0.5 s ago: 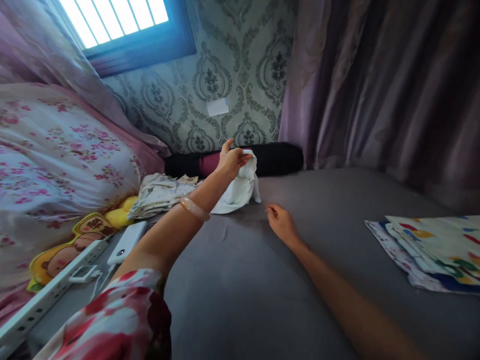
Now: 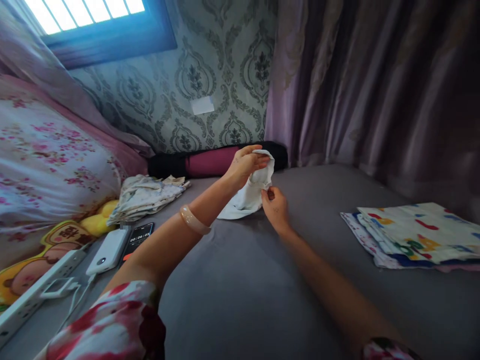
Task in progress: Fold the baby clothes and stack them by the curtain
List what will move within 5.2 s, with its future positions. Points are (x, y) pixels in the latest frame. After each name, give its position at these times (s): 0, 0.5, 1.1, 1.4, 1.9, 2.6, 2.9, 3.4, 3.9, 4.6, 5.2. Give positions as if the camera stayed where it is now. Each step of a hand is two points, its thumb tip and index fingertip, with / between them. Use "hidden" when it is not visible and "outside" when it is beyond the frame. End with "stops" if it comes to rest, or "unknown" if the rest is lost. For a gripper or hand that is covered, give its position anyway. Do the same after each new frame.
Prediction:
white baby shirt with bear print: (251, 190) (256, 184) (296, 190) (274, 194) (260, 193) (259, 186) (260, 175) (266, 168) (249, 182) (256, 170) (256, 182)
left hand: (262, 155)/(263, 146) (235, 157)/(235, 153) (248, 172)/(249, 174) (239, 161)/(243, 162) (228, 162)/(224, 163) (224, 153)/(222, 153) (225, 145)/(226, 148) (231, 138)/(230, 142) (223, 147)/(223, 152) (229, 147)/(230, 151) (234, 140)/(233, 145)
right hand: (263, 190)/(263, 191) (281, 165)/(273, 164) (291, 133)/(294, 139) (293, 148)/(297, 153) (288, 155)/(292, 158) (284, 150)/(288, 154) (293, 128)/(291, 134) (289, 125)/(286, 132) (280, 144)/(282, 153) (273, 145)/(275, 150) (283, 138)/(284, 142)

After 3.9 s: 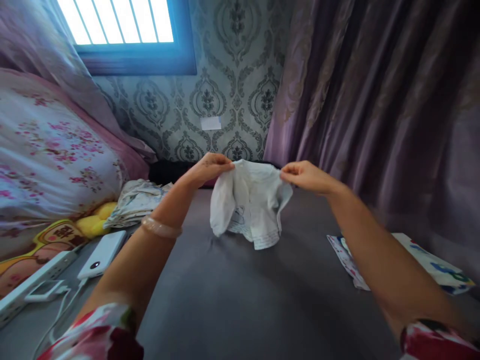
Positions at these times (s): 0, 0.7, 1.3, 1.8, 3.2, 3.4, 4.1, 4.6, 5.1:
white baby shirt with bear print: (251, 201) (259, 192) (256, 201) (259, 180) (249, 247) (249, 240) (247, 237) (249, 234) (247, 229)
left hand: (233, 170)/(232, 173) (239, 171)/(238, 173) (242, 163)/(239, 167) (236, 158)/(235, 162) (235, 206)/(235, 206) (234, 202)/(234, 202) (237, 200)/(236, 202) (236, 200)/(234, 200) (269, 211)/(272, 212)
right hand: (280, 173)/(281, 179) (275, 174)/(275, 178) (282, 167)/(283, 170) (285, 161)/(283, 164) (266, 208)/(265, 210) (265, 204)/(264, 206) (258, 202)/(259, 203) (264, 200)/(264, 205) (295, 233)/(296, 234)

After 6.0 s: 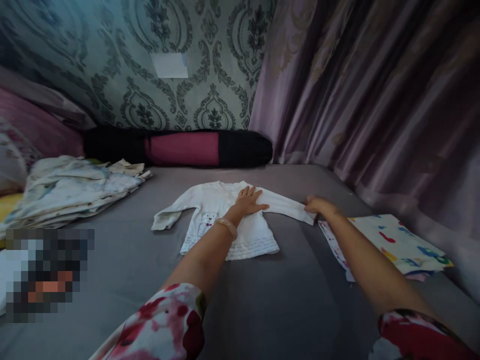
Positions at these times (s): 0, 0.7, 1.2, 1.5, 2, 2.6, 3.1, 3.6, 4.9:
left hand: (269, 206)/(261, 191) (264, 206)/(261, 190) (265, 208)/(257, 190) (242, 210)/(238, 196) (181, 205)/(182, 202) (168, 208)/(159, 211) unknown
right hand: (301, 208)/(301, 207) (262, 195)/(263, 191) (282, 201)/(283, 195) (253, 192)/(253, 184) (234, 189)/(242, 182) (202, 189)/(209, 184) (202, 189)/(208, 183) (202, 191)/(203, 183) (192, 192)/(196, 183)

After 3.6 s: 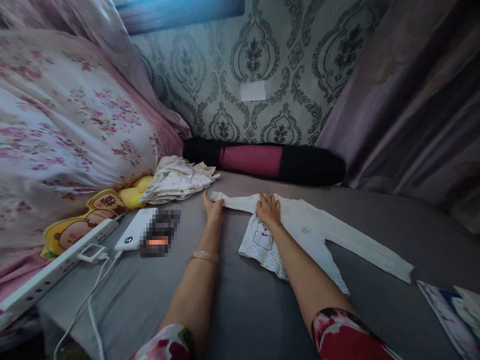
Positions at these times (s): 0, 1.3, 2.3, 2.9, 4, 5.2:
left hand: (224, 198)/(211, 190) (226, 195)/(225, 193) (239, 207)/(229, 199) (247, 205)/(241, 197) (254, 211)/(252, 201) (241, 221)/(241, 217)
right hand: (260, 201)/(261, 194) (250, 200)/(254, 192) (242, 200)/(241, 194) (287, 201)/(294, 197) (264, 202)/(271, 195) (330, 239)/(323, 231)

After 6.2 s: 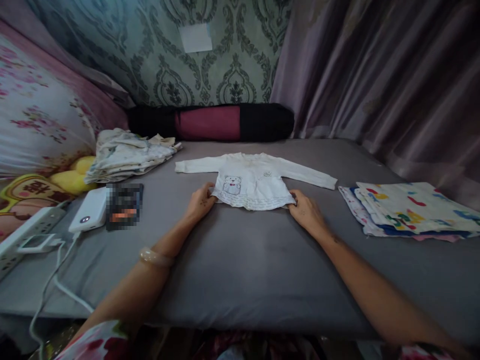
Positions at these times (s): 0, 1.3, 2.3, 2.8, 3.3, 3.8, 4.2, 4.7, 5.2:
left hand: (213, 196)/(215, 186) (240, 206)/(245, 199) (245, 205)/(248, 208) (254, 205)/(257, 195) (255, 206)/(257, 196) (255, 204)/(257, 195) (252, 203)/(250, 192) (254, 205)/(250, 191) (222, 186)/(220, 183)
right hand: (289, 201)/(288, 193) (256, 200)/(255, 203) (253, 203)/(253, 209) (257, 194)/(255, 184) (253, 170)/(256, 164) (257, 161)/(262, 156) (253, 185)/(255, 176) (271, 191)/(272, 180) (251, 187)/(250, 179)

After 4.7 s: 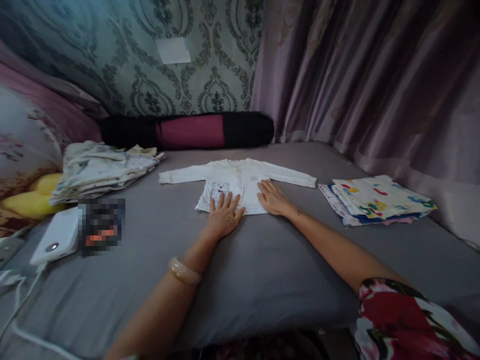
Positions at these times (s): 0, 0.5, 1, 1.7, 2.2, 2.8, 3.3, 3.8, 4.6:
left hand: (244, 209)/(239, 196) (211, 193)/(208, 190) (204, 197)/(201, 198) (201, 194)/(201, 202) (204, 195)/(203, 198) (204, 205)/(203, 191) (201, 204)/(200, 193) (194, 208)/(197, 196) (228, 198)/(232, 194)
right hand: (259, 194)/(259, 184) (240, 192)/(238, 184) (212, 182)/(220, 174) (209, 182)/(215, 174) (209, 183)/(213, 178) (209, 183)/(214, 177) (210, 184)/(213, 178) (202, 196)/(209, 184) (239, 184)/(237, 177)

